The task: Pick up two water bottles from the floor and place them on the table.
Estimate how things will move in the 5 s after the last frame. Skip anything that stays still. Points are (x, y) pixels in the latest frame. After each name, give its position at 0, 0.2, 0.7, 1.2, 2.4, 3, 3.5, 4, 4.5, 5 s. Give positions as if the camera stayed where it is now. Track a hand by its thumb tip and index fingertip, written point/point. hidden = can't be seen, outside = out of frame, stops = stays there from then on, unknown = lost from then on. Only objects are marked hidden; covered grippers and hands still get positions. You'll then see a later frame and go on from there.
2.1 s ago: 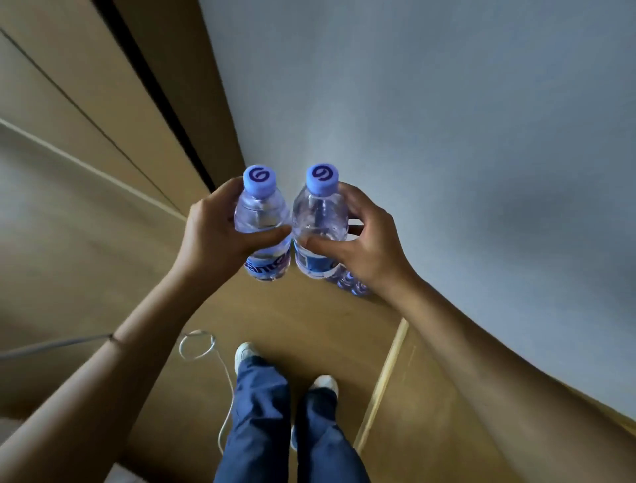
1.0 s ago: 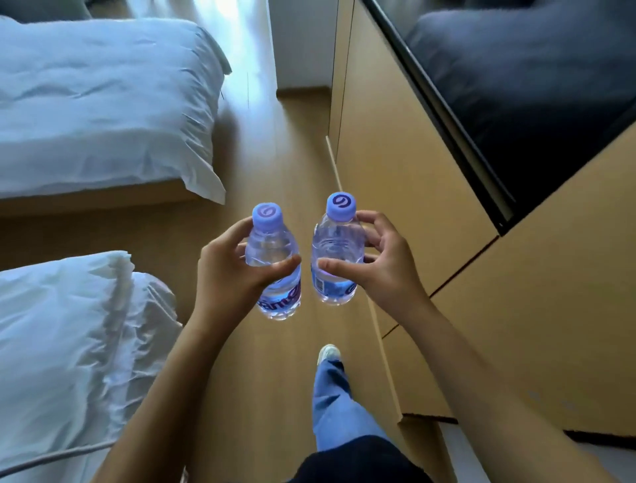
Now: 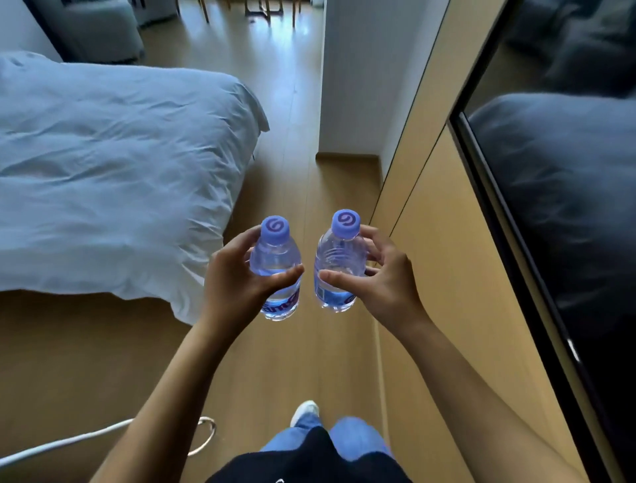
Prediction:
clear water bottle with blue cap: (276, 269) (283, 191) (292, 61) (266, 4) outside outside outside outside outside outside
clear water bottle with blue cap: (340, 262) (336, 187) (323, 70) (292, 13) outside outside outside outside outside outside
left hand: (303, 270)/(283, 234) (302, 193)/(286, 169) (305, 65)/(293, 51) (277, 9)/outside outside outside outside outside outside outside
right hand: (320, 277)/(344, 230) (319, 198)/(339, 163) (312, 74)/(323, 56) (284, 17)/(294, 5) outside outside outside outside outside outside

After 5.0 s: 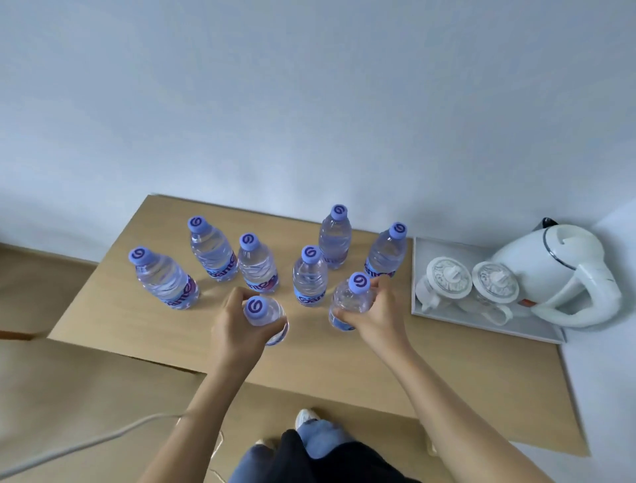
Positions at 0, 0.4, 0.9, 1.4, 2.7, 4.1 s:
clear water bottle with blue cap: (264, 319) (272, 306) (273, 303) (271, 308) hidden hidden
left hand: (287, 321)/(261, 305) (288, 311)/(266, 295) (290, 308)/(270, 289) (281, 335)/(249, 307) outside unknown
right hand: (333, 312)/(360, 287) (334, 305)/(361, 285) (334, 311)/(361, 289) (343, 343)/(377, 312) outside unknown

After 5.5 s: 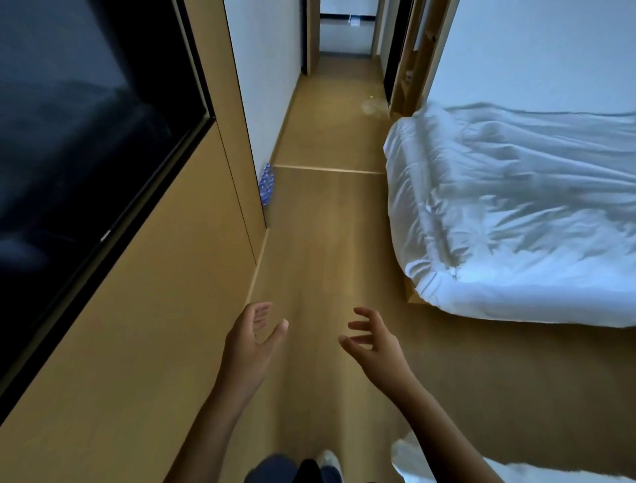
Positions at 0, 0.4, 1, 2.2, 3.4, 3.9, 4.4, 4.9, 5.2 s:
left hand: (286, 321)/(274, 303) (284, 204)/(277, 194) (295, 122)/(290, 117) (296, 62)/(291, 61) (279, 75)/(274, 73) (278, 88)/(274, 87) (282, 127)/(278, 128) (274, 165)/(266, 166) (271, 172)/(262, 174)
right hand: (339, 335)/(352, 310) (322, 217)/(333, 205) (323, 140)/(332, 135) (313, 64)/(315, 62) (286, 71)/(281, 72) (281, 83)/(275, 84) (283, 120)/(278, 121) (276, 163)/(270, 162) (273, 173)/(266, 171)

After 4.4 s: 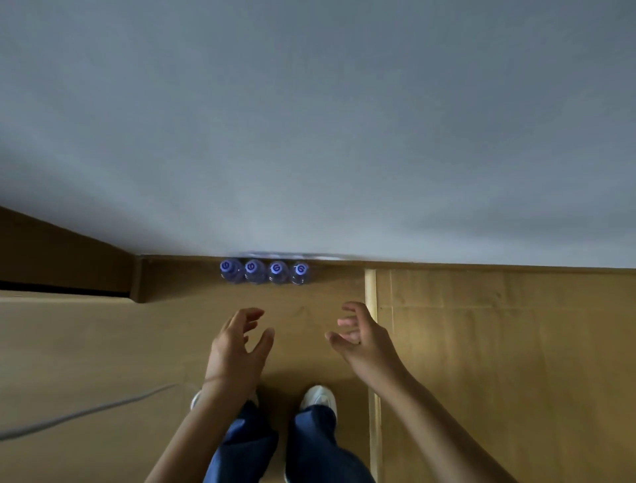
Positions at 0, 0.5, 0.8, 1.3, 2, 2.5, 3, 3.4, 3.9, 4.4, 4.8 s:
clear water bottle with blue cap: (278, 272) (278, 272) (278, 269) (282, 276) (243, 301) outside hidden hidden hidden hidden hidden
clear water bottle with blue cap: (300, 273) (300, 273) (300, 271) (302, 276) (283, 307) hidden hidden hidden hidden hidden hidden
left hand: (271, 332)/(266, 316) (282, 288)/(276, 268) (287, 278)/(276, 256) (287, 286)/(286, 271) (253, 311)/(245, 286) unknown
right hand: (327, 330)/(340, 303) (298, 292)/(310, 272) (292, 282)/(300, 263) (292, 285)/(299, 269) (272, 323)/(283, 293) unknown

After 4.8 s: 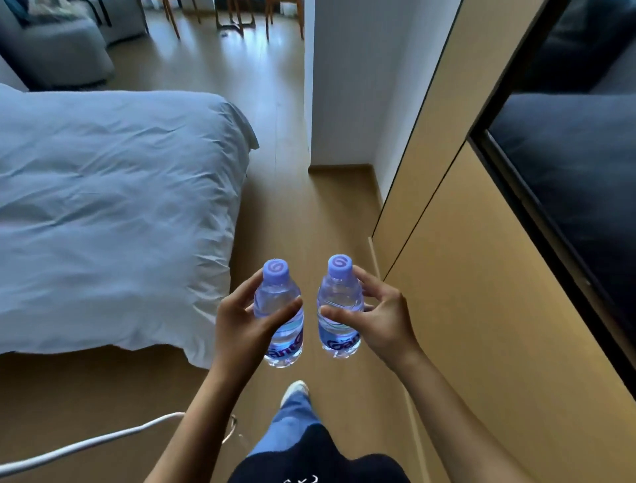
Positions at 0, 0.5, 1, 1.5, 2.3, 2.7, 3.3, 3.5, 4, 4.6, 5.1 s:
clear water bottle with blue cap: (279, 314) (284, 182) (279, 105) (254, 54) (253, 4) outside outside outside outside outside outside
clear water bottle with blue cap: (340, 307) (322, 166) (308, 79) (282, 38) outside outside outside outside outside outside outside
left hand: (301, 306)/(287, 274) (300, 141)/(291, 119) (291, 59)/(283, 48) (260, 12)/outside outside outside outside outside outside outside outside
right hand: (322, 315)/(339, 269) (309, 152)/(320, 131) (299, 59)/(304, 49) (273, 18)/(278, 14) outside outside outside outside outside outside outside

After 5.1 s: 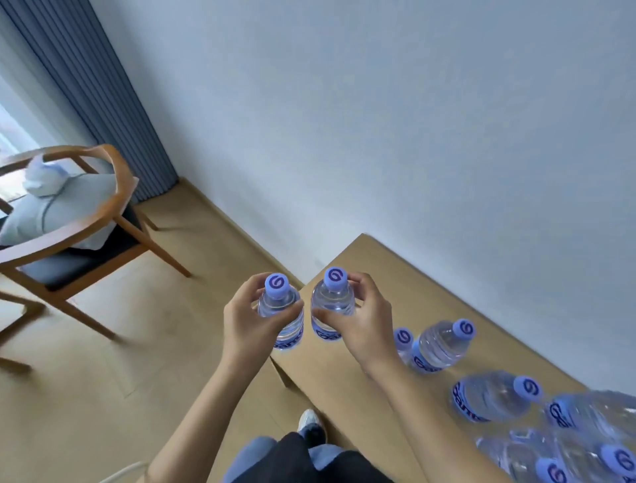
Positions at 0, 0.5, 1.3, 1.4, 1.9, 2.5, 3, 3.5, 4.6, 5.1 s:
clear water bottle with blue cap: (281, 312) (337, 269) (365, 270) (364, 270) (364, 266) (364, 266) (364, 266) hidden hidden hidden
clear water bottle with blue cap: (332, 304) (389, 266) (405, 275) (405, 275) (407, 273) (407, 273) (407, 273) hidden hidden hidden
left hand: (302, 306)/(284, 283) (357, 251)/(352, 231) (385, 256)/(385, 236) (385, 256)/(383, 236) (374, 258)/(359, 233) (344, 403)/(348, 378) outside unknown
right hand: (313, 311)/(337, 281) (377, 258)/(403, 245) (394, 269)/(422, 258) (393, 268)/(422, 256) (403, 263)/(440, 244) (386, 454)/(442, 447) outside unknown

